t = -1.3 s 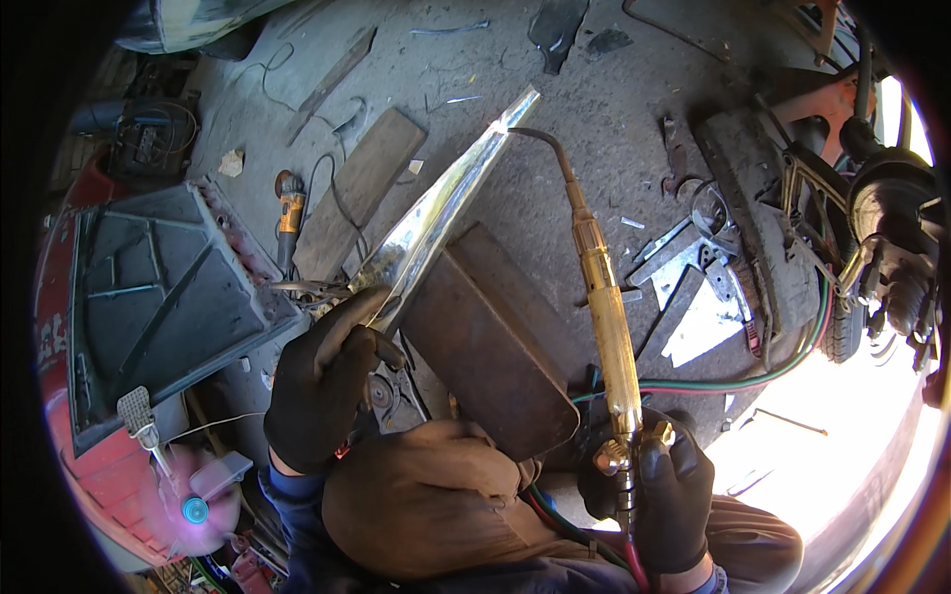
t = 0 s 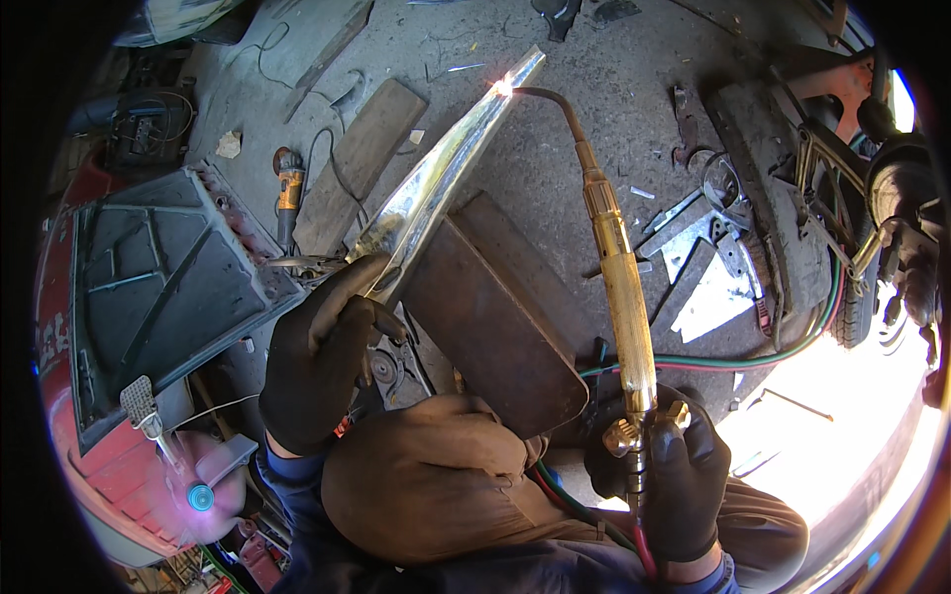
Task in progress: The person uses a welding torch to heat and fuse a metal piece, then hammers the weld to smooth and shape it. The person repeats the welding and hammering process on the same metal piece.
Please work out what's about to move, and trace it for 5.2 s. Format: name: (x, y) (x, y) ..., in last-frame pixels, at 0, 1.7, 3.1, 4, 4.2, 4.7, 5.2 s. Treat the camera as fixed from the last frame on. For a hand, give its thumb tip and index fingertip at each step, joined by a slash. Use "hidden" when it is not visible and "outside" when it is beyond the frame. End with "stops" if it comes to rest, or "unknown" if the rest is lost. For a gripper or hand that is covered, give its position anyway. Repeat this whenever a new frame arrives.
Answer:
brass welding torch: (620, 282) (622, 280) (620, 278) (620, 278) (620, 277) (629, 284) (652, 275)
thin filler rod: (422, 217) (418, 215) (420, 210) (419, 211) (421, 212) (442, 209) (432, 206)
right hand: (656, 426)/(642, 392) (671, 419)/(640, 401) (677, 414)/(638, 412) (677, 414)/(639, 409) (678, 413)/(639, 413) (665, 434)/(650, 400) (674, 436)/(679, 388)

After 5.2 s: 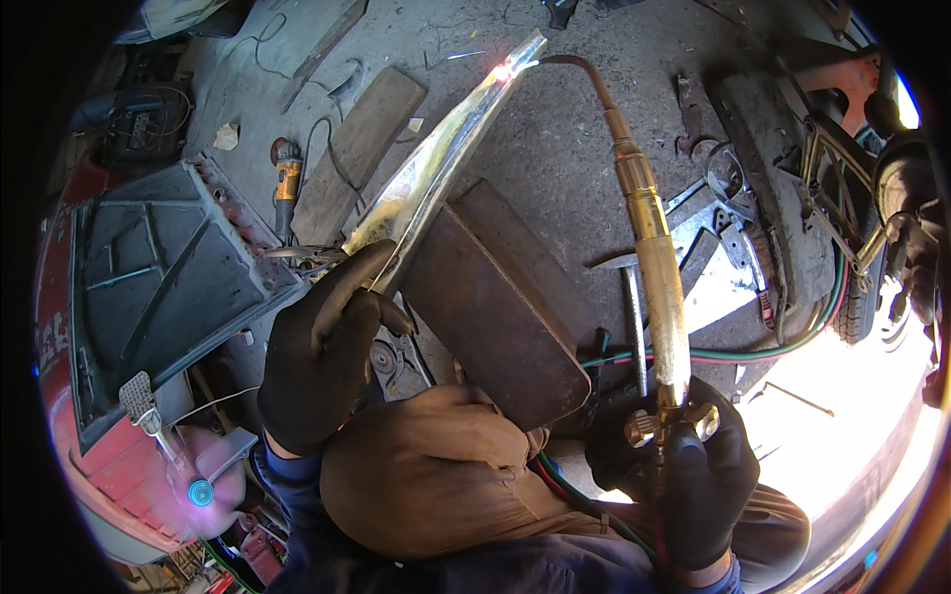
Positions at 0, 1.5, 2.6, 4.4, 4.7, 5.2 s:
brass welding torch: (657, 264) (627, 262) (629, 263) (791, 398) (821, 419) (775, 237)
thin filler rod: (429, 193) hidden (424, 198) (179, 364) (251, 355) (399, 335)
right hand: (677, 430)/(683, 382) (654, 432)/(669, 385) (660, 429)/(665, 386) outside/(699, 566) outside/(763, 564) (819, 471)/(812, 409)

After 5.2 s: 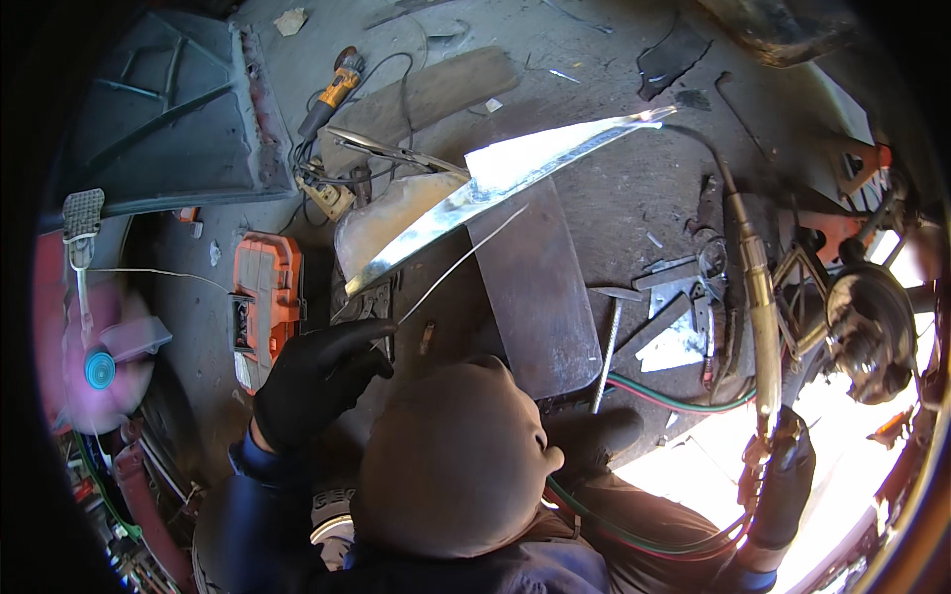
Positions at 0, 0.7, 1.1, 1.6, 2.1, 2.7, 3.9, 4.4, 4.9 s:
brass welding torch: (761, 297) (714, 294) (708, 300) (669, 303) (662, 309) stops
thin filler rod: (461, 263) (471, 284) (414, 337) hidden hidden hidden hidden hidden hidden
tapered shiny sheet metal piece: (475, 190) (475, 190) (475, 190) (475, 190) (475, 190) (482, 181) (476, 194) (417, 149) (494, 196)
steel-handled hammer: (612, 327) (612, 327) (612, 327) (612, 327) (612, 327) (612, 327) (615, 320) (617, 317) (669, 298)
locking C-clamp pliers: (395, 154) (395, 154) (395, 154) (395, 154) (411, 156) (398, 152) (365, 216) stops
left hand: (369, 363)/(387, 325) (387, 385)/(397, 352) (398, 405)/(386, 378) (362, 383)/(373, 362) (378, 157)/(387, 135) (355, 155)/(350, 142) (452, 285)/(449, 286) (379, 233)/(373, 252) (452, 292)/(450, 277)
right hand: (789, 434)/(770, 413) (766, 404)/(739, 410) (717, 393)/(711, 395) (679, 364)/(673, 365) (649, 346)/(677, 332) (422, 307)/(398, 263) (602, 347)/(614, 342) (601, 341)/(617, 343) (649, 325)/(646, 344)

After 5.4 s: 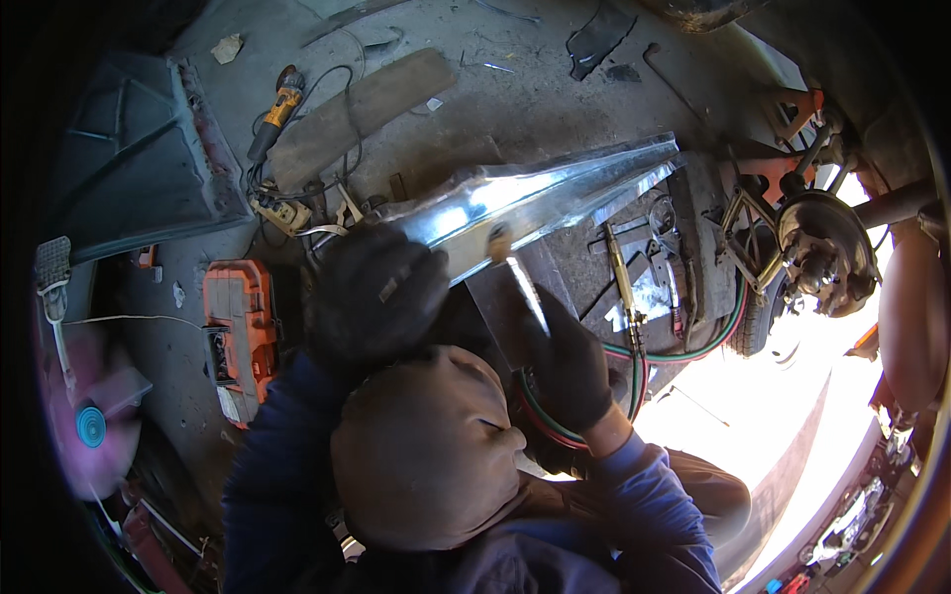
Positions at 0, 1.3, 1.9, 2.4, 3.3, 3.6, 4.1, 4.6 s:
tapered shiny sheet metal piece: (505, 205) (493, 191) (482, 194) (484, 194) (478, 190) stops
steel-handled hammer: (520, 279) (603, 229) (569, 206) (536, 210) (568, 196) (571, 189) (558, 197) (548, 212)
left hand: (439, 286)/(436, 254) (382, 263)/(409, 213) (387, 268)/(409, 216) (388, 267)/(411, 219) (383, 269)/(398, 219) (384, 271)/(400, 220) (384, 262)/(397, 226) (386, 271)/(400, 221)
right hand: (526, 333)/(532, 291) (605, 316)/(603, 288) (580, 285)/(583, 242) (579, 284)/(579, 243) (582, 268)/(583, 230) (583, 261)/(586, 224) (579, 263)/(582, 225) (568, 280)/(568, 239)

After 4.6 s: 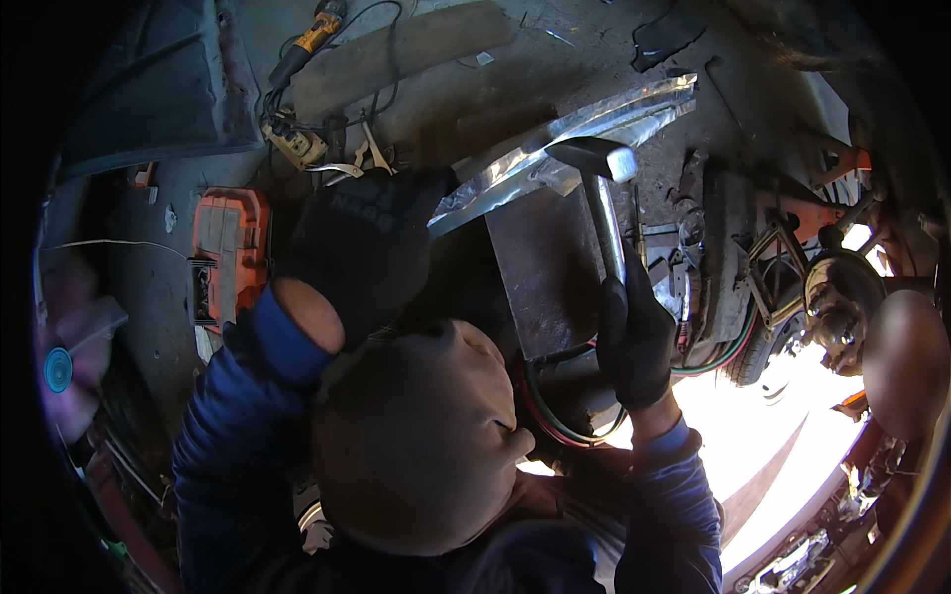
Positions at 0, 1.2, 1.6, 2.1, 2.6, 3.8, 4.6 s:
tapered shiny sheet metal piece: (530, 162) (472, 143) (472, 132) (479, 133) (407, 104) (444, 140) (455, 141)
steel-handled hammer: (600, 200) (582, 280) (562, 284) (561, 285) (557, 280) (557, 288) (562, 290)
left hand: (412, 229)/(440, 175) (396, 207)/(399, 198) (404, 203)/(410, 203) (455, 267)/(445, 205) (307, 180)/(300, 164) (410, 46)/(417, 36) (454, 42)/(482, 58)
right hand: (608, 278)/(615, 235) (579, 357)/(601, 318) (569, 349)/(590, 310) (551, 360)/(592, 312) (565, 351)/(589, 304) (568, 354)/(593, 298) (561, 352)/(595, 295)

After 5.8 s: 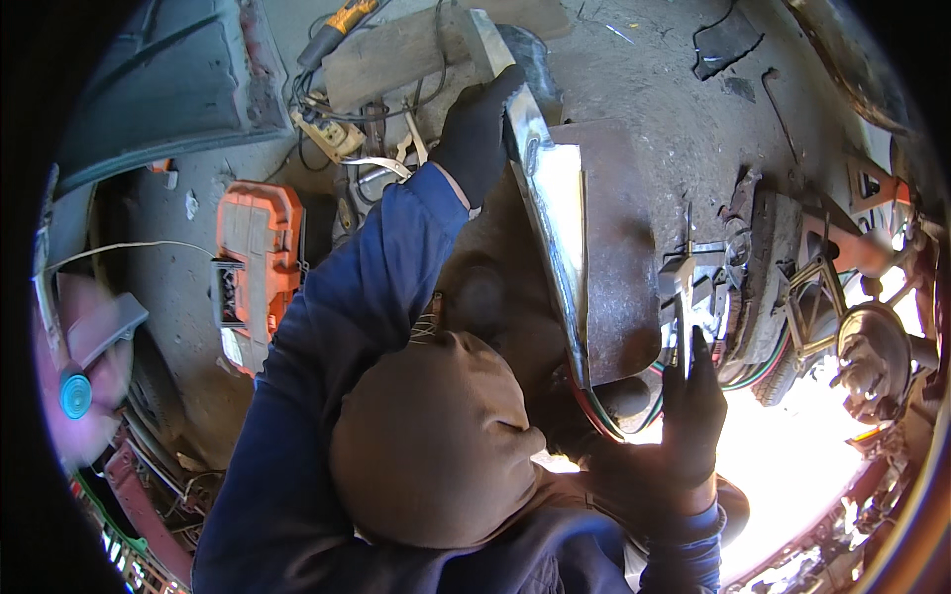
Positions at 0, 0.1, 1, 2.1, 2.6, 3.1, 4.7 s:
tapered shiny sheet metal piece: (547, 171) (549, 171) (556, 172) (570, 161) (561, 134) (573, 142) (587, 149)
steel-handled hammer: (684, 297) (695, 285) (626, 156) (618, 163) (607, 177) (581, 187) (575, 196)
left hand: (513, 85)/(523, 84) (523, 101)/(522, 77) (520, 72)/(520, 81) (520, 31)/(520, 31) (522, 28)/(522, 34) (530, 24)/(522, 37) (544, 30)/(532, 38)
right hand: (673, 367)/(696, 328) (687, 352)/(708, 312) (650, 249)/(654, 198) (664, 247)/(661, 188) (661, 257)/(655, 199) (666, 250)/(646, 182) (679, 242)/(634, 173)

